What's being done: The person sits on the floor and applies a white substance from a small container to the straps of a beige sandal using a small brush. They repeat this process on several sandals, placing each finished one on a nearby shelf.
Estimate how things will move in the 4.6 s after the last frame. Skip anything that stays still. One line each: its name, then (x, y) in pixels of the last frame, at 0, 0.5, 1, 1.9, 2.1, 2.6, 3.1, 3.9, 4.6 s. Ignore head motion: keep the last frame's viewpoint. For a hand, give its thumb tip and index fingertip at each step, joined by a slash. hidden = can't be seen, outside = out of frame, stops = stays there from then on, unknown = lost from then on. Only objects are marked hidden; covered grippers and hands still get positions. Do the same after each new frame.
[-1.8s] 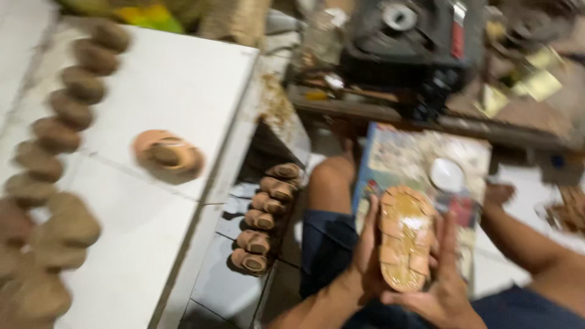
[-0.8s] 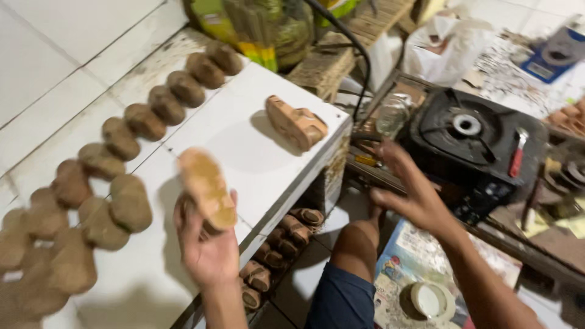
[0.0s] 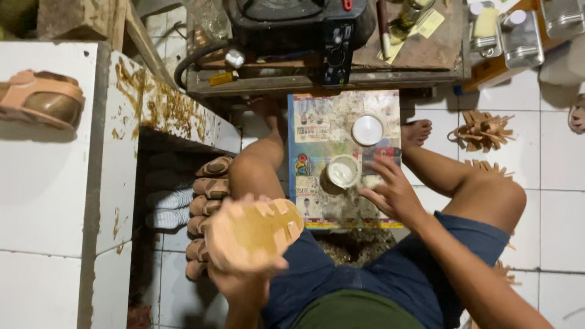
beige sandal on a last: (254, 234) (379, 290) (398, 291) (405, 290) (409, 289) (413, 287) (407, 272) (412, 258) (425, 260)
left hand: (285, 265)/(229, 202) outside/(393, 306) outside/(406, 304) outside (426, 326)/outside (430, 304)/(442, 328) (417, 283)/(434, 302) (414, 269)/(431, 273) (424, 269)/(443, 264)
right hand: (358, 197)/(369, 193) (487, 298)/(401, 235) (482, 317)/(428, 260) (492, 316)/(431, 258) outside/(438, 284) (488, 325)/(439, 280) (487, 328)/(424, 272) outside/(440, 267) (484, 309)/(438, 255)

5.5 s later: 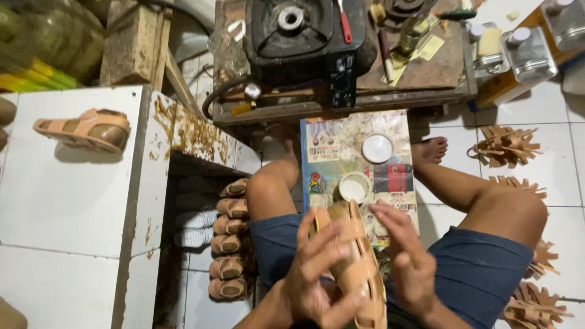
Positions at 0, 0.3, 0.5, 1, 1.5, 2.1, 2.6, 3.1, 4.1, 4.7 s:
beige sandal on a last: (352, 263) (359, 279) (367, 285) (367, 278) (356, 265) (366, 260) (371, 260) (375, 266) (306, 226) (355, 247)
left hand: (366, 291)/(361, 297) (379, 327)/(369, 303) outside/(373, 298) (387, 327)/(388, 325) (369, 283)/(368, 289) (376, 283)/(367, 236) (376, 283)/(372, 234) (392, 305)/(380, 235) (321, 256)/(296, 196) (370, 288)/(352, 210)
right hand: (408, 258)/(381, 219) (416, 302)/(383, 260) (416, 274)/(381, 236) (426, 304)/(388, 263) (428, 324)/(377, 276) (417, 302)/(381, 257) (435, 321)/(391, 257) (429, 300)/(388, 248) (360, 209)/(355, 217) (410, 285)/(375, 240)

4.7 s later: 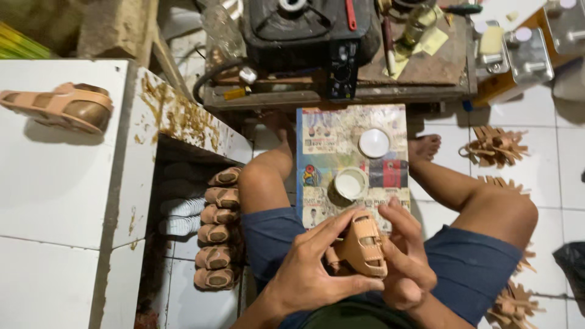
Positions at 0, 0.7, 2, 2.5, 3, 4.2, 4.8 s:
beige sandal on a last: (362, 245) (378, 275) (371, 258) (368, 252) (378, 264) (397, 277) (413, 294)
left hand: (377, 289)/(360, 206) (394, 296)/(388, 231) (375, 229)/(384, 230) (368, 220)/(378, 230) (375, 226)/(394, 233) (406, 273)/(402, 232) (435, 318)/(416, 242)
right hand: (418, 286)/(382, 238) (398, 292)/(391, 240) outside/(403, 276) outside/(401, 273) outside/(386, 281) outside/(412, 269) outside/(438, 276)

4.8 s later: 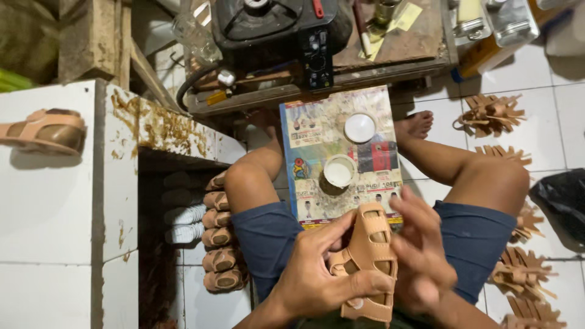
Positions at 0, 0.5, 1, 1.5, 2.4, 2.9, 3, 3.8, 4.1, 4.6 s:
beige sandal on a last: (367, 262) (372, 247) (370, 254) (379, 256) (345, 246) (295, 212) (286, 214) (311, 209) (270, 184) outside
left hand: (384, 282)/(372, 213) (396, 295)/(365, 201) (385, 296)/(360, 208) (361, 279)/(367, 221) (307, 195)/(345, 211) (261, 187)/(297, 183) (252, 188)/(290, 182) (276, 181)/(313, 178) (193, 199)/(232, 163) (134, 211)/(125, 198)
right hand: (442, 299)/(394, 243) (459, 282)/(401, 238) (469, 311)/(407, 242) (480, 284)/(402, 247) (354, 265)/(336, 214) (326, 181)/(327, 161) (325, 179)/(322, 159) (337, 291)/(310, 229) (277, 230)/(311, 156) (23, 101)/outside

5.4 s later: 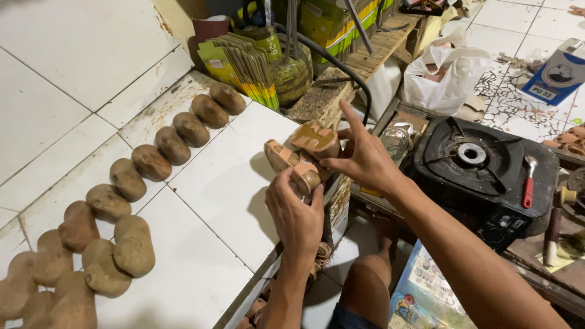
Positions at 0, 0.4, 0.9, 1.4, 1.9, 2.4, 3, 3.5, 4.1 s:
beige sandal on a last: (292, 168) (291, 170) (291, 191) stops
beige sandal on a last: (316, 143) (311, 144) (321, 169) stops
beige sandal on a last: hidden hidden hidden outside outside (333, 306) outside outside outside
left hand: (324, 188)/(289, 168) (321, 188)/(282, 166) (301, 295)/(299, 287) (243, 321)/(236, 321) outside/(252, 325) outside/(380, 313) outside outside outside
right hand: (324, 166)/(345, 98) (318, 169)/(335, 104) (405, 230)/(434, 199) outside outside outside outside outside outside

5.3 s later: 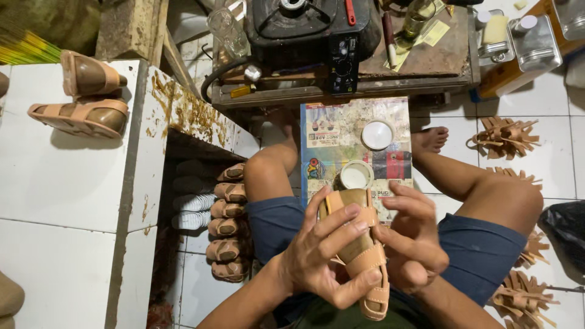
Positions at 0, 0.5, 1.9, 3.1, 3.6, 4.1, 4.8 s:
beige sandal on a last: (358, 249) (358, 241) (310, 212) (372, 229) (377, 225) (372, 225) (372, 255)
left hand: (373, 273)/(371, 281) (366, 259)/(360, 235) (330, 228)/(301, 200) (361, 231)/(364, 195) (374, 250)/(369, 190) (378, 263)/(371, 191) (381, 266)/(382, 238)
right hand: (421, 282)/(375, 231) (407, 290)/(376, 241) (350, 182)/(352, 166) (376, 241)/(373, 207) (414, 247)/(383, 211) (420, 267)/(389, 220) (423, 237)/(380, 206)

